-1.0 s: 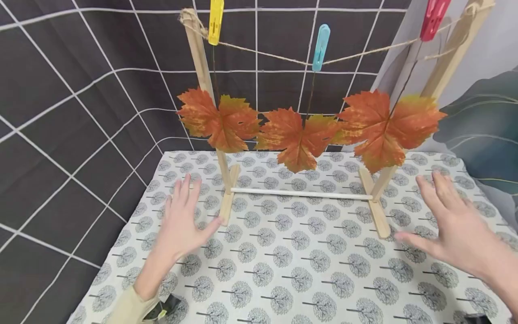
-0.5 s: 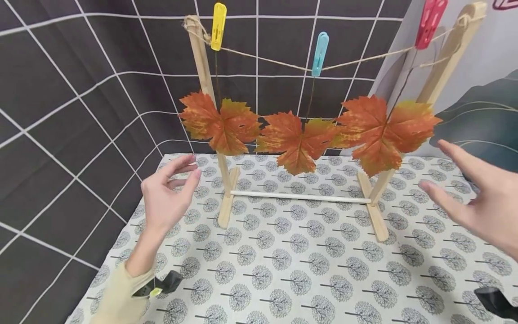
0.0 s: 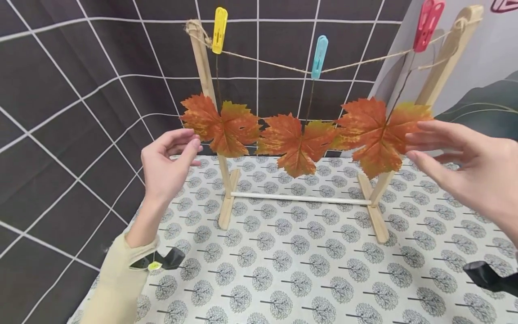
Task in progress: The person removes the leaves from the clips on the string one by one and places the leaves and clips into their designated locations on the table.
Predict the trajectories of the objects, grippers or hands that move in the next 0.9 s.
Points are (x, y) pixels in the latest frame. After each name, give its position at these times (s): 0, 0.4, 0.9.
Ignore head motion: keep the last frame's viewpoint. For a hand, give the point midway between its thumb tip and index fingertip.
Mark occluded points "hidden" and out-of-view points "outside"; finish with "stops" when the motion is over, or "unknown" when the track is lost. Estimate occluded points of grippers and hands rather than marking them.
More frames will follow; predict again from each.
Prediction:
left hand: (197, 137) (200, 121) (206, 107)
right hand: (419, 142) (401, 129) (367, 120)

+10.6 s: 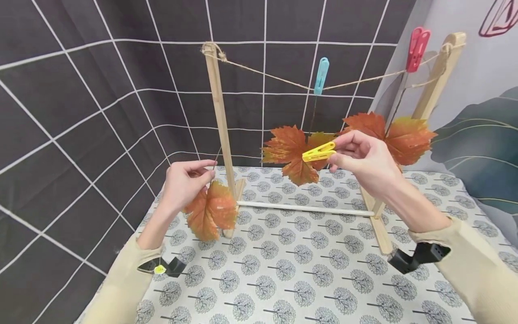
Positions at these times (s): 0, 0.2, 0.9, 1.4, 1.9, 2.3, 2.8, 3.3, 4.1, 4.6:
orange maple leaf: (210, 210) (210, 214) (205, 232) (202, 242) (202, 251) (205, 256) (208, 262) (212, 268) (215, 273) (215, 275)
yellow clothespin: (319, 152) (329, 160) (349, 186) (355, 202) (357, 217) (359, 232) (361, 240) (361, 246) (359, 258) (357, 264)
left hand: (216, 168) (217, 173) (223, 190) (224, 200) (228, 210) (232, 217) (235, 224) (240, 231) (248, 240) (252, 246)
right hand: (334, 154) (343, 161) (366, 188) (372, 206) (375, 223) (376, 239) (376, 248) (378, 254) (374, 265) (372, 271)

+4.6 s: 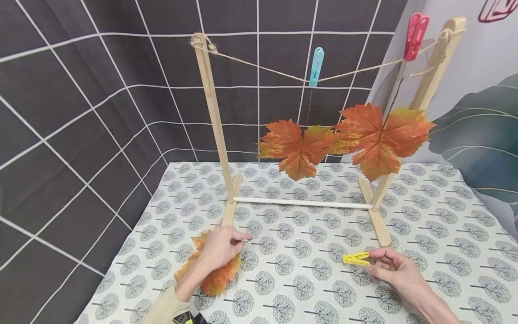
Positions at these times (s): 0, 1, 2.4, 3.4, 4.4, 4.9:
yellow clothespin: (356, 259) (356, 265) (358, 272) stops
left hand: (250, 243) (254, 254) (252, 222) (275, 170) (292, 132) (298, 122)
right hand: (371, 265) (369, 270) (373, 251) (354, 214) (360, 151) (359, 126)

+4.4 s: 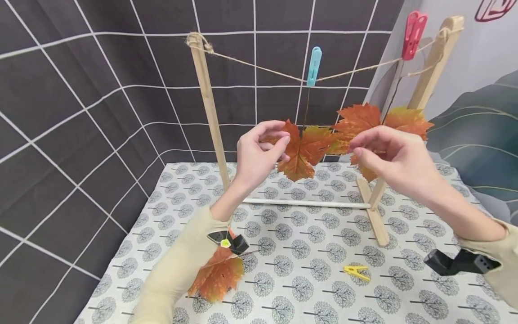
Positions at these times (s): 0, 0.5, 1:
left hand: (290, 132) (296, 122) (305, 116)
right hand: (358, 151) (357, 126) (349, 101)

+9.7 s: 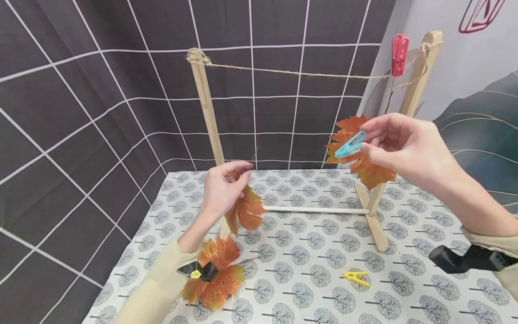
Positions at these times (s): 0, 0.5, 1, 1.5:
orange maple leaf: (245, 209) (232, 220) (217, 234) (212, 245)
light blue clothespin: (351, 146) (355, 164) (358, 178) (362, 189)
left hand: (254, 170) (244, 180) (236, 191) (232, 203)
right hand: (369, 141) (373, 160) (376, 178) (378, 190)

